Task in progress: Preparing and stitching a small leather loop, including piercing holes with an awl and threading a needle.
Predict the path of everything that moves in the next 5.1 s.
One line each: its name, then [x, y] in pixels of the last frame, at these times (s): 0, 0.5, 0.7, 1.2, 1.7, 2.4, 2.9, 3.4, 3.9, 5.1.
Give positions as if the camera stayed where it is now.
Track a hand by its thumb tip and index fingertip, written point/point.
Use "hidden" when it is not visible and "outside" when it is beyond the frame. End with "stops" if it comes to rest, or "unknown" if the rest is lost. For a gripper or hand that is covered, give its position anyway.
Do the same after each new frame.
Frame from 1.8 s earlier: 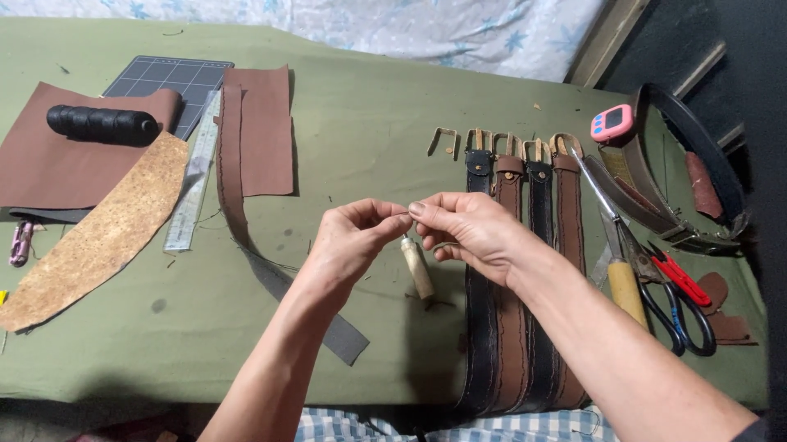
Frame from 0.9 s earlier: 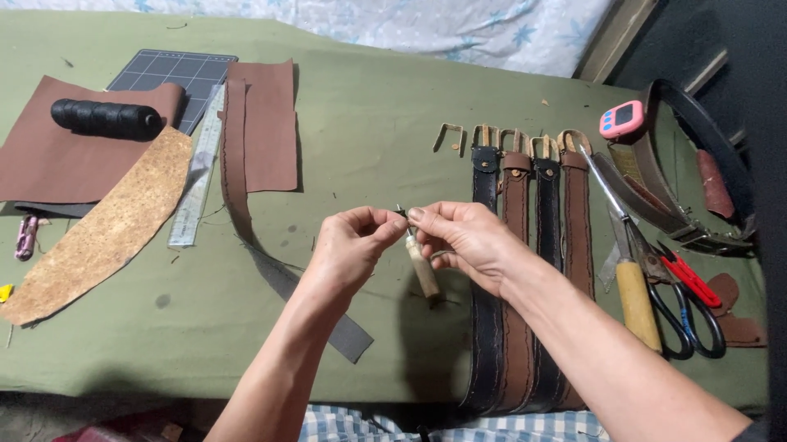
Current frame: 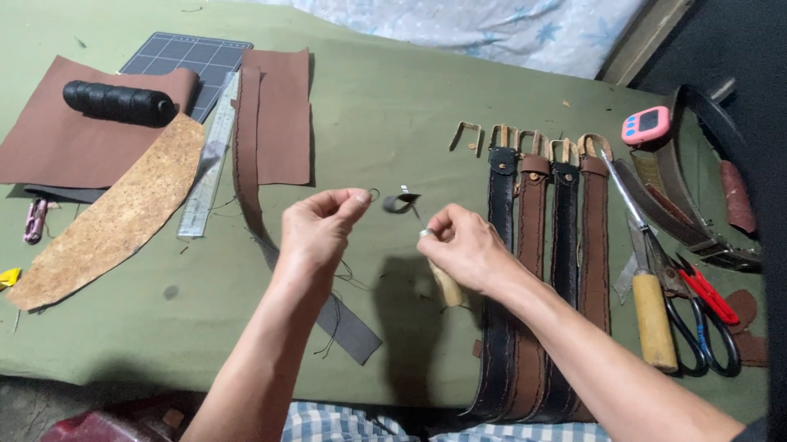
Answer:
awl with pale wooden handle: [441, 270] [460, 285] [461, 285] [459, 278] [464, 274] [464, 274] [466, 281] [467, 281] [467, 279] [474, 266]
small black leather loop: [400, 203] [388, 198] [394, 195] [427, 176] [432, 186] [420, 207] [419, 206] [423, 206] [419, 212] [418, 199]
length of black thread: [374, 193] [381, 174] [386, 173] [393, 168] [396, 174] [392, 172] [402, 174] [407, 179] stops
left hand: [369, 193]/[367, 195] [375, 179]/[372, 180] [380, 177]/[375, 176] [386, 169]/[384, 175] [391, 171]/[387, 178] [386, 170]/[381, 175] [394, 173]/[391, 180] [400, 178]/[397, 183] [395, 196]/[386, 196] [409, 190]/[408, 196]
right hand: [425, 241]/[431, 236] [434, 248]/[410, 213] [435, 250]/[409, 216] [436, 219]/[411, 223] [437, 212]/[410, 217] [444, 211]/[432, 178] [436, 216]/[412, 182] [439, 216]/[412, 179] [441, 217]/[441, 211] [438, 206]/[419, 194]

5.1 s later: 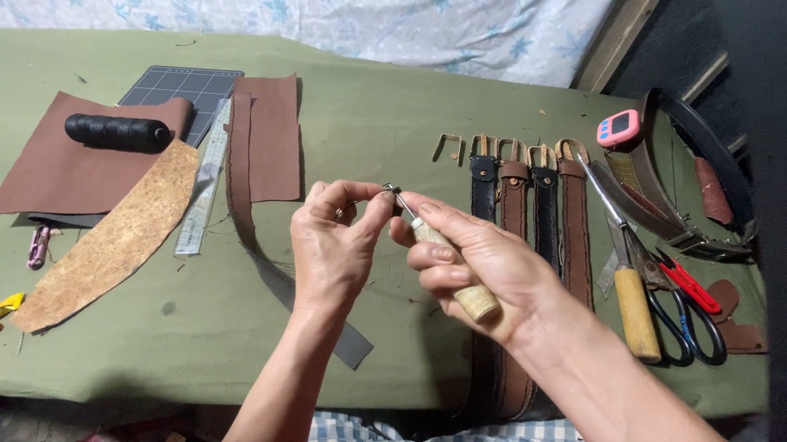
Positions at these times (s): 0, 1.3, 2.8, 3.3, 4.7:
awl with pale wooden handle: [448, 260] [430, 295] [459, 285] [454, 273] [386, 264]
small black leather loop: [396, 204] [386, 215] [392, 215] [376, 200] [387, 198]
length of black thread: [387, 188] [387, 205] [381, 204] [369, 192] [397, 179]
left hand: [387, 196]/[387, 202] [382, 205]/[380, 219] [376, 199]/[381, 210] [361, 194]/[359, 190] [370, 193]/[372, 186]
right hand: [413, 208]/[397, 199] [401, 252]/[396, 204] [426, 232]/[412, 187] [437, 262]/[445, 218] [411, 180]/[406, 186]

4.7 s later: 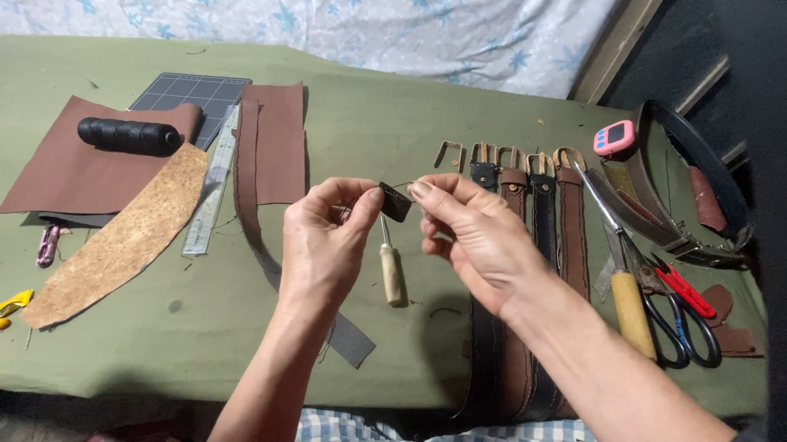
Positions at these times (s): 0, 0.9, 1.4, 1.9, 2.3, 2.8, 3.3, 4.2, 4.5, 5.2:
small black leather loop: [393, 203] [389, 203] [396, 209] [395, 206] [393, 206] [386, 227] [391, 239] [391, 237] [380, 230] [387, 228]
length of black thread: [403, 185] [405, 189] [412, 235] [400, 200] [399, 224] [405, 235] [406, 249] [410, 222] [420, 219] [407, 256]
left hand: [378, 197]/[380, 192] [372, 195]/[373, 190] [384, 201]/[383, 194] [380, 200]/[381, 195] [381, 200]/[383, 194] [374, 219]/[373, 220] [379, 235]/[376, 229] [380, 230]/[378, 227] [363, 224]/[366, 221] [379, 223]/[380, 219]
right hand: [417, 186]/[412, 191] [428, 188]/[417, 195] [405, 194]/[403, 205] [423, 187]/[419, 208] [407, 206]/[410, 220] [426, 229]/[419, 236] [422, 240]/[411, 241] [429, 222]/[426, 222] [455, 225]/[453, 222] [399, 227]/[398, 211]

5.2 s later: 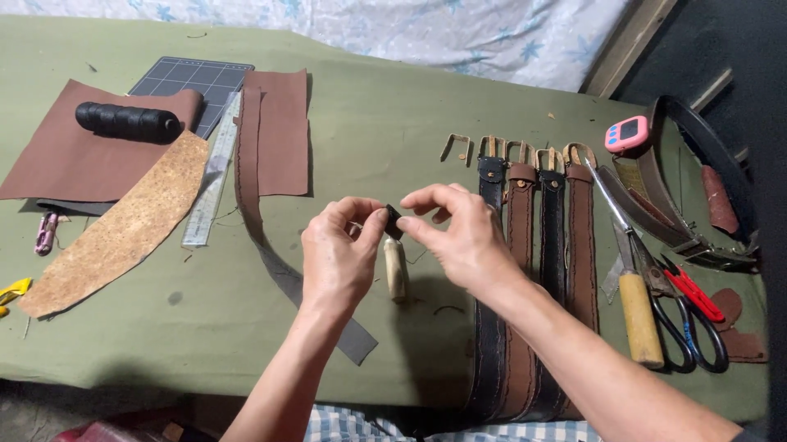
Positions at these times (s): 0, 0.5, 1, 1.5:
length of black thread: [412, 252] [413, 211] [446, 215] [420, 286]
left hand: [385, 217]/[386, 212] [388, 217]/[389, 212] [366, 212]/[369, 206] [385, 207]/[381, 203]
right hand: [405, 221]/[404, 205] [423, 209]/[419, 214] [519, 201]/[517, 194] [446, 216]/[452, 183]

